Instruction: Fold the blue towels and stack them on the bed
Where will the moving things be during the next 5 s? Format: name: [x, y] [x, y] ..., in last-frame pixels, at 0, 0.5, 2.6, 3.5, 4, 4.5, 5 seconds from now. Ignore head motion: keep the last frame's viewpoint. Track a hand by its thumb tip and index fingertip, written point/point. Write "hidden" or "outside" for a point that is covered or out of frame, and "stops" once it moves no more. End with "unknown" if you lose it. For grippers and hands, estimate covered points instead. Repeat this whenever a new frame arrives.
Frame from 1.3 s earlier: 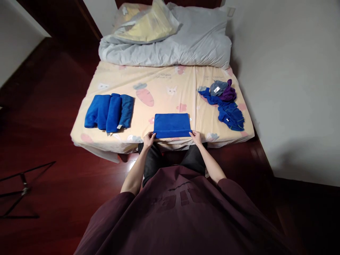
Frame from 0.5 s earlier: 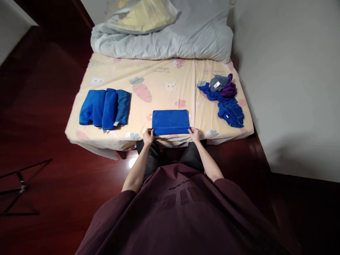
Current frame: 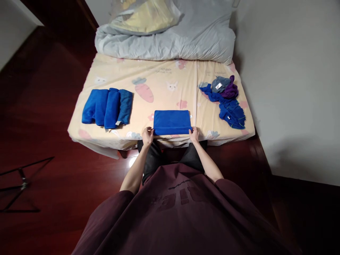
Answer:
left hand: [153, 129]/[152, 128] [161, 136]/[162, 128] [154, 131]/[153, 132] [154, 132]/[153, 132] [154, 131]/[155, 127] [156, 137]/[159, 128] [156, 133]/[160, 127]
right hand: [190, 130]/[191, 127] [184, 134]/[183, 128] [187, 129]/[190, 129] [187, 129]/[191, 130] [191, 128]/[191, 124] [188, 134]/[185, 128] [190, 130]/[184, 125]

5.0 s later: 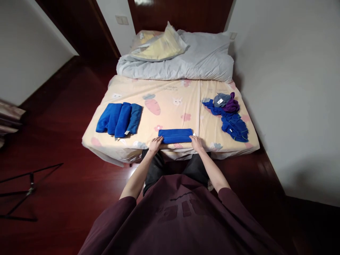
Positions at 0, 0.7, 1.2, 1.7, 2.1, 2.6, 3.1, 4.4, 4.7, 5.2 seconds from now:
blue towel: [176, 136] [176, 140] [176, 138] [175, 140] [174, 141] [174, 141] [175, 141] [176, 136] [180, 133] [168, 127]
left hand: [160, 144]/[165, 138] [158, 147]/[160, 142] [159, 143]/[159, 143] [157, 140]/[154, 142] [156, 141]/[153, 143] [156, 142]/[153, 143] [156, 142]/[153, 143] [165, 134]/[162, 134] [171, 130]/[169, 125] [168, 140]/[165, 134]
right hand: [193, 142]/[187, 136] [194, 145]/[191, 141] [192, 141]/[193, 141] [192, 140]/[194, 140] [191, 139]/[195, 142] [192, 139]/[194, 143] [192, 140]/[194, 141] [185, 137]/[187, 130] [173, 133]/[173, 125] [160, 127]/[164, 123]

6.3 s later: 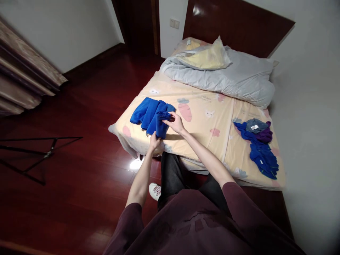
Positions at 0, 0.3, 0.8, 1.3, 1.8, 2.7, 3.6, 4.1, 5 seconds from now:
long blue towel: [259, 157] [259, 157] [259, 157] [259, 157] [259, 157] [259, 157] [257, 159] [235, 162] [209, 158]
left hand: [160, 138]/[159, 135] [161, 137]/[159, 134] [161, 137]/[159, 134] [161, 137]/[156, 130] [170, 144]/[171, 138] [185, 170]/[187, 171] [190, 181]/[190, 181] [214, 174]/[218, 168] [188, 151]/[184, 149]
right hand: [162, 120]/[164, 115] [160, 120]/[163, 113] [159, 120]/[163, 112] [159, 121]/[167, 106] [188, 155]/[194, 145] [236, 183]/[236, 180] [243, 167]/[242, 162] [219, 171]/[214, 169] unknown

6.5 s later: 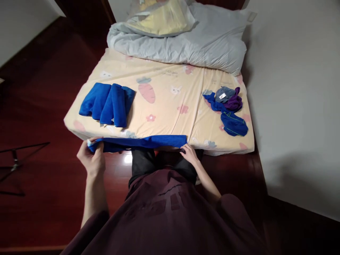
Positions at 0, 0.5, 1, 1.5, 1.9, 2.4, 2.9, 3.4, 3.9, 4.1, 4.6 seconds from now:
long blue towel: [141, 142] [128, 148] [124, 148] [153, 141] [168, 134] [173, 138] [176, 100] [175, 117] [176, 119] [175, 122] [175, 123]
left hand: [102, 141]/[100, 138] [74, 147]/[72, 142] [45, 148]/[49, 146] [77, 129]/[77, 126] [86, 128]/[87, 122] [102, 112]/[103, 111] [105, 82]/[105, 78] [129, 125]/[132, 124] [130, 130]/[134, 131] [130, 135]/[133, 134] [163, 122]/[163, 115]
right hand: [182, 150]/[180, 148] [184, 148]/[179, 145] [197, 139]/[194, 137] [232, 131]/[230, 130] [249, 134]/[249, 134] [250, 127]/[250, 128] [249, 112]/[250, 110] [218, 134]/[218, 133] [215, 141]/[211, 140] [215, 142]/[212, 143] [167, 124]/[164, 120]

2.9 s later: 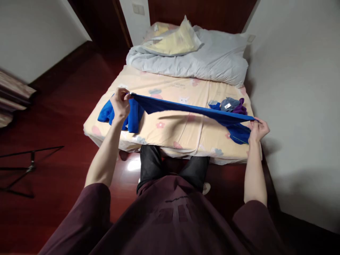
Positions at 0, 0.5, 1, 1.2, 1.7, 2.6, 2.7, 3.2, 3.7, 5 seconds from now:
long blue towel: [186, 110] [183, 125] [183, 127] [182, 129] stops
left hand: [129, 95]/[129, 91] [141, 131]/[144, 131] [142, 137]/[145, 137] [141, 140]/[144, 140] [172, 129]/[171, 123] [171, 129]/[172, 123] [172, 129]/[172, 123] [157, 117]/[155, 112] [157, 121]/[157, 116] [155, 126]/[155, 119]
right hand: [255, 121]/[255, 119] [225, 142]/[225, 141] [221, 149]/[218, 148] [222, 150]/[219, 150] [176, 131]/[173, 127] [212, 136]/[214, 131] [212, 136]/[213, 131] [213, 137]/[213, 131] [213, 136]/[213, 131] [205, 129]/[206, 124]

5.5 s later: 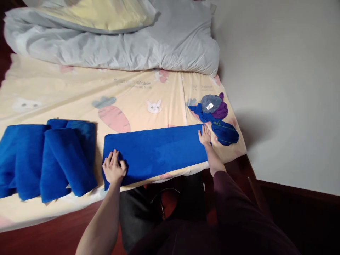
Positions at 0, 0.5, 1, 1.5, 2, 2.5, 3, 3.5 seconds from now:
left hand: [123, 162]/[120, 151] [122, 161]/[120, 151] [125, 199]/[120, 188] [129, 204]/[124, 196] stops
right hand: [200, 131]/[203, 126] [215, 153]/[214, 146] [204, 191]/[201, 184] [195, 187]/[191, 182] [175, 179]/[174, 176] [172, 172]/[172, 171] stops

